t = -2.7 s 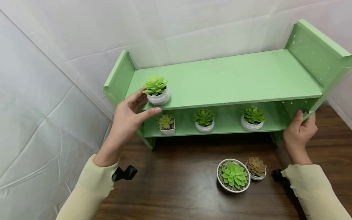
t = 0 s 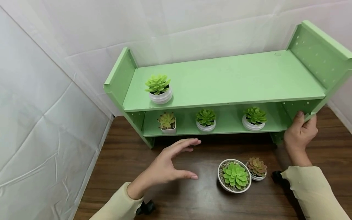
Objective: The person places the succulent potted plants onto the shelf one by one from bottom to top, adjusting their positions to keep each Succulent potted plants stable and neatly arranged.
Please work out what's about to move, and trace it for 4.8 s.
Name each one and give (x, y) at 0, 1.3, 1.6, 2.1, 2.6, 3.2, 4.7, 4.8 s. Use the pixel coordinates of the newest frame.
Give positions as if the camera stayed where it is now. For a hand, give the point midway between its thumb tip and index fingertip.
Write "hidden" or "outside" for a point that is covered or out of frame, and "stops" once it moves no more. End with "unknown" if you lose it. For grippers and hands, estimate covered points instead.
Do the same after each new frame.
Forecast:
left hand: (198, 156) (211, 164) (213, 165) (217, 167) (221, 170) (225, 171) (230, 173) (230, 173)

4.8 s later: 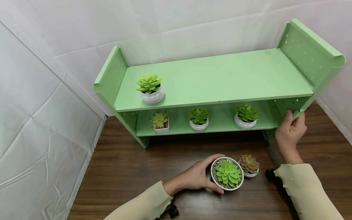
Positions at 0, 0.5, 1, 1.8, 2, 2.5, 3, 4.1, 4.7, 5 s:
green succulent in large white pot: (227, 174) (225, 175) (221, 173) (217, 166) (218, 166) (216, 163) (214, 157) (207, 147) (207, 141) (207, 139)
left hand: (223, 171) (222, 172) (219, 170) (214, 163) (214, 163) (213, 159) (212, 154) (205, 143) (204, 137) (205, 136)

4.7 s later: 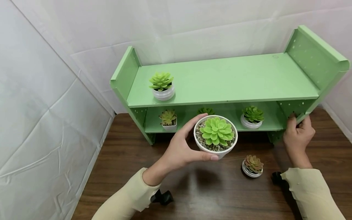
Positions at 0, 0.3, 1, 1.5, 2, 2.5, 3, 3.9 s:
green succulent in large white pot: (216, 136) (216, 134) (216, 126) (212, 118) (210, 111) (210, 103) (209, 95) (211, 82)
left hand: (212, 133) (213, 132) (211, 124) (208, 117) (207, 110) (207, 101) (206, 92) (210, 77)

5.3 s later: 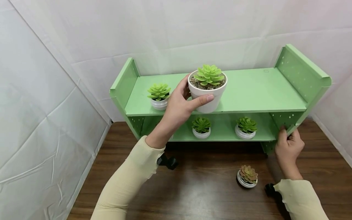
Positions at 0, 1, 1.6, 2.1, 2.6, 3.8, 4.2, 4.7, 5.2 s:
left hand: (204, 85) (197, 93) (197, 116) (224, 160) (231, 169) (238, 175) (241, 177) (245, 176) (246, 176)

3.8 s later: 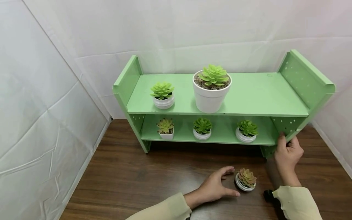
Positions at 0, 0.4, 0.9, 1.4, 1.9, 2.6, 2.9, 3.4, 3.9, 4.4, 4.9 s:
reddish-brown succulent in small white pot: (246, 180) (246, 180) (246, 180) (246, 180) (246, 180) (246, 180) (246, 180) (246, 177) (250, 173) (255, 168) (258, 165)
left hand: (236, 177) (240, 179) (243, 178) (245, 179) (245, 178) (245, 178) (245, 178) (246, 175) (249, 172) (254, 167) (256, 164)

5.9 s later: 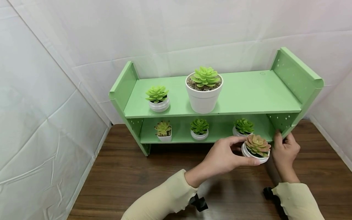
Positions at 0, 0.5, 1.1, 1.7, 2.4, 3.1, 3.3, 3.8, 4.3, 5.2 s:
reddish-brown succulent in small white pot: (257, 149) (257, 140) (258, 133) (256, 125) (256, 118) (257, 109) (258, 107) (256, 102) (256, 99) (255, 97)
left hand: (256, 147) (256, 140) (256, 134) (254, 125) (253, 119) (254, 110) (255, 108) (254, 103) (254, 100) (254, 97)

